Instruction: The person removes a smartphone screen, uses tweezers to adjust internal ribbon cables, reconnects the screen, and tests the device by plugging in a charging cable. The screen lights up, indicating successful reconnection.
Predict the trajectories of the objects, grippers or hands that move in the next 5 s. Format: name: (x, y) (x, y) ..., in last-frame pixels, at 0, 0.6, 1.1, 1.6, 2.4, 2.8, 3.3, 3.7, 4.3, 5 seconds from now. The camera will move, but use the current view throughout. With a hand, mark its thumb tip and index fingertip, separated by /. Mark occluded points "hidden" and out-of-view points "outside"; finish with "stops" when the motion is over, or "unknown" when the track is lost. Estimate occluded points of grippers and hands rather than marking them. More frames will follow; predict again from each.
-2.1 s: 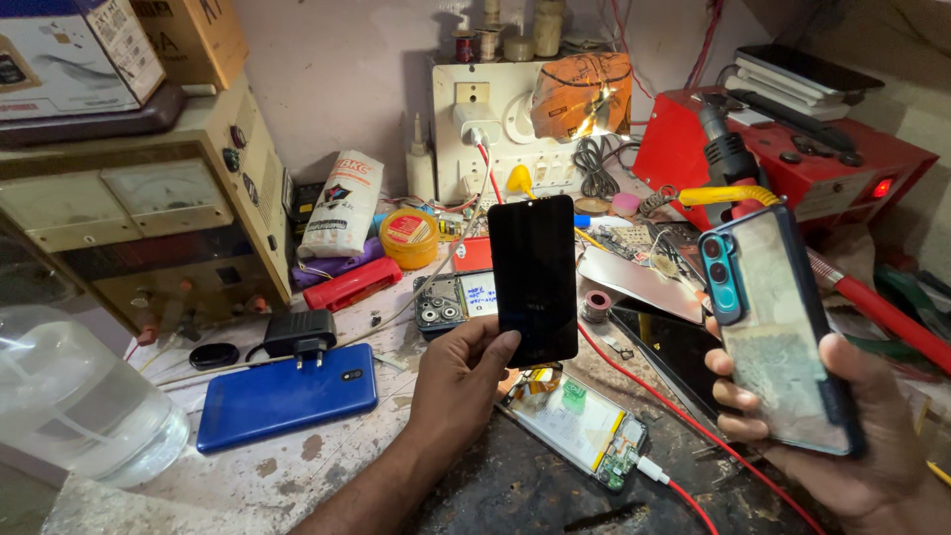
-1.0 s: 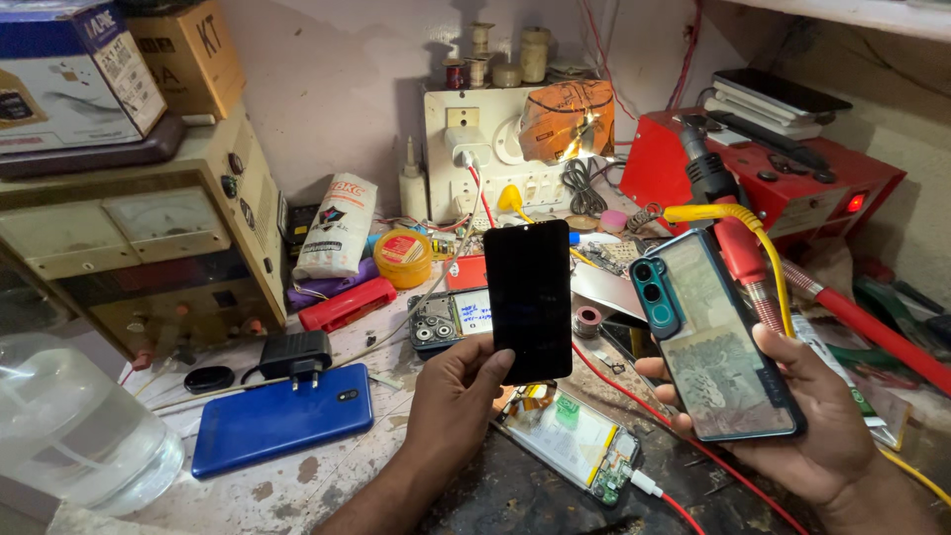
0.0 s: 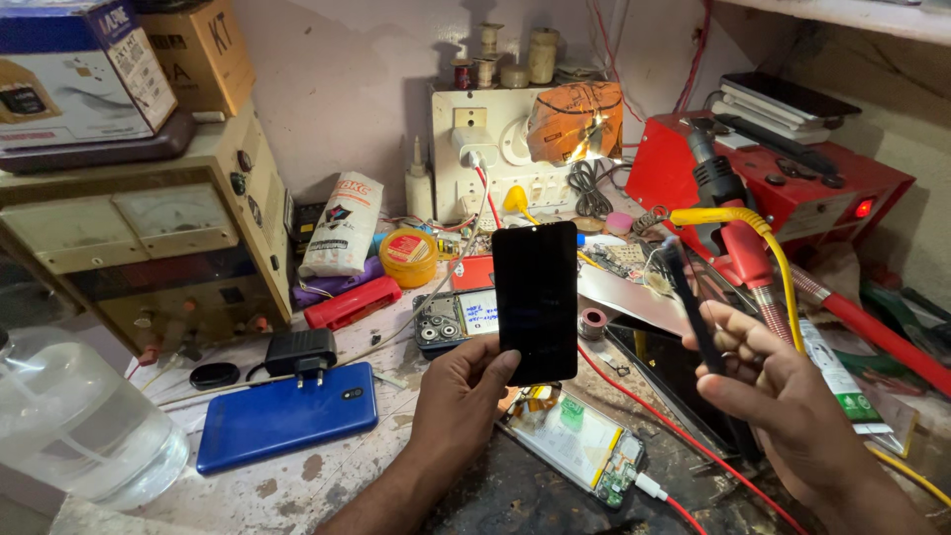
black smartphone screen: (536, 303) (538, 304) (540, 306) (538, 308) (537, 307) (539, 307) (539, 306) (551, 304) (561, 295) (559, 295)
teal smartphone in a clear-backed case: (706, 342) (747, 329) (754, 329) (735, 345) (740, 346) (739, 345) (745, 329) (676, 328) (623, 328) (626, 333)
left hand: (514, 356)/(526, 350) (516, 356)/(526, 353) (516, 357)/(525, 352) (517, 356)/(527, 351) (514, 358)/(526, 357) (515, 357)/(526, 357) (517, 355)/(527, 357) (523, 354)/(529, 357) (528, 343)/(542, 342) (525, 364)/(521, 330)
right hand: (717, 376)/(701, 323) (808, 330)/(704, 322) (807, 301)/(689, 322) (785, 311)/(682, 339) (790, 316)/(682, 347) (788, 318)/(682, 348) (796, 302)/(690, 316) (691, 332)/(652, 324) (632, 342)/(612, 318) (636, 348)/(611, 316)

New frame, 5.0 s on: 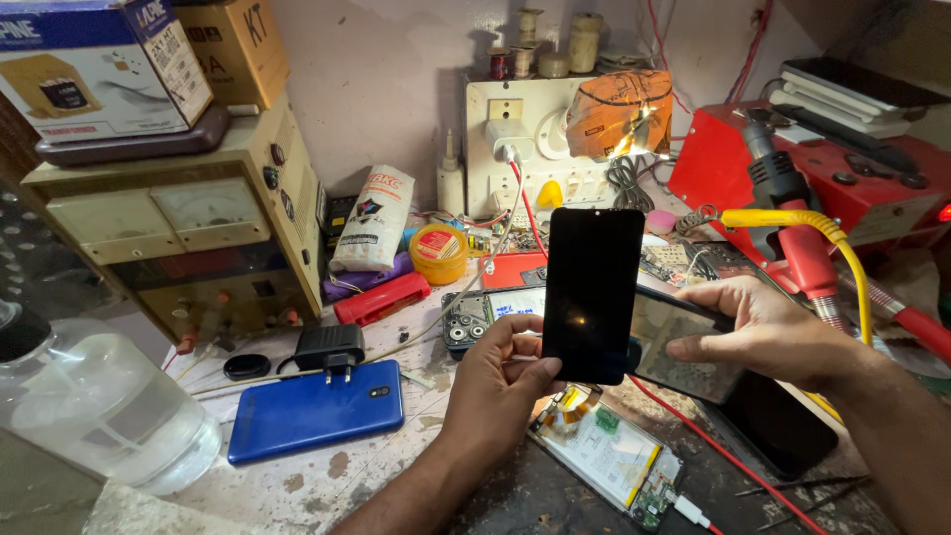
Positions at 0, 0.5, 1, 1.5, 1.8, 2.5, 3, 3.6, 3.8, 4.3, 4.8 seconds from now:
black smartphone screen: (591, 296) (595, 297) (600, 299) (594, 295) (603, 298) (593, 286) (593, 279) (594, 274) (599, 275) (599, 266) (585, 258)
teal smartphone in a clear-backed case: (663, 339) (663, 334) (667, 304) (661, 288) (661, 289) (656, 303) (658, 329) (662, 334) (665, 335) stops
left hand: (553, 366)/(551, 331) (556, 361)/(543, 343) (558, 363)/(548, 345) (561, 362)/(554, 341) (564, 363)/(559, 343) (559, 357)/(550, 332) (554, 349)/(549, 322) (555, 349)/(550, 319) (558, 355)/(556, 316) (551, 343)/(549, 305) (543, 337)/(543, 303)
right hand: (673, 355)/(646, 319) (669, 347)/(651, 312) (671, 323)/(662, 295) (666, 318)/(659, 286) (651, 318)/(648, 290) (652, 332)/(644, 298) (661, 346)/(643, 305) (663, 347)/(646, 304) (663, 347)/(647, 304) (667, 356)/(644, 314) (671, 358)/(649, 316)

